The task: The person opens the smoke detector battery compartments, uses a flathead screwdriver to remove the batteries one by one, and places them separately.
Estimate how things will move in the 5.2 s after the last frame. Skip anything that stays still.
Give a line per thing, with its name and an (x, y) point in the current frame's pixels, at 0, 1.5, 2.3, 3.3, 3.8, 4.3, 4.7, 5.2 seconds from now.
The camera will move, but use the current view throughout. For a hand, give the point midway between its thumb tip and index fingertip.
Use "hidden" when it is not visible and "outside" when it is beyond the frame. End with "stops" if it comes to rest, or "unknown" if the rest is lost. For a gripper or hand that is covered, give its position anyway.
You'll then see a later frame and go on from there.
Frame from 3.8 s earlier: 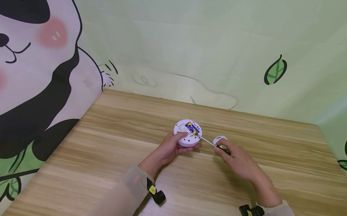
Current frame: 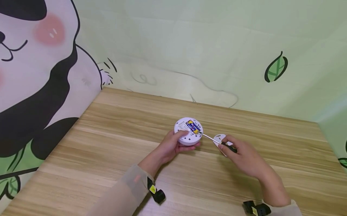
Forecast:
round white smoke detector: (189, 131) (193, 136) (195, 138) (196, 139) stops
black and yellow flathead screwdriver: (222, 144) (240, 145) (245, 151) (240, 152) stops
blue and yellow battery: (192, 128) (198, 135) (199, 137) (201, 139) (202, 140) (203, 142) (205, 141) (207, 139)
blue and yellow battery: (195, 125) (201, 133) (202, 134) (203, 136) stops
left hand: (187, 128) (193, 134) (194, 136) (195, 137) stops
right hand: (213, 144) (234, 146) (238, 149) (228, 141) (205, 143) (202, 146) (205, 143) (207, 141)

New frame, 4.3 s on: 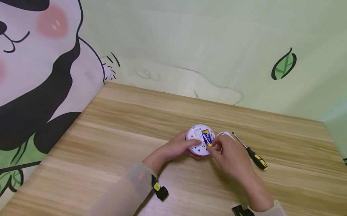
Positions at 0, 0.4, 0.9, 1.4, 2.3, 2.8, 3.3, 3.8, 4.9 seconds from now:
blue and yellow battery: (207, 139) (209, 139) (211, 137) (220, 133) (230, 130) (238, 131) (243, 136) (245, 140) (246, 143)
right hand: (206, 144) (208, 141) (210, 139) (219, 136) (228, 133) (236, 133) (240, 137) (243, 140) (245, 143)

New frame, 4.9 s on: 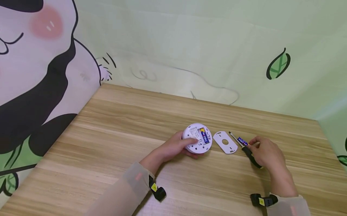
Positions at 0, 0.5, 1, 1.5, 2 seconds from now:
right hand: (242, 142) (241, 139) (242, 139) (241, 150) (241, 150)

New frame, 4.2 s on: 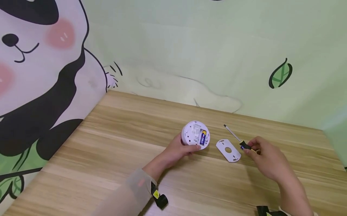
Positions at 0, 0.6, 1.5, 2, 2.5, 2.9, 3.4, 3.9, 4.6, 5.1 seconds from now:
black and yellow flathead screwdriver: (243, 144) (241, 144) (236, 145) (233, 147) (232, 147) (232, 147) (229, 149) stops
blue and yellow battery: (203, 137) (201, 140) (199, 143) (200, 144) (200, 144) (201, 145) (199, 146) stops
left hand: (194, 136) (190, 131) (192, 133) stops
right hand: (237, 145) (235, 145) (229, 144) (227, 145) (226, 146) (225, 147) (223, 148) stops

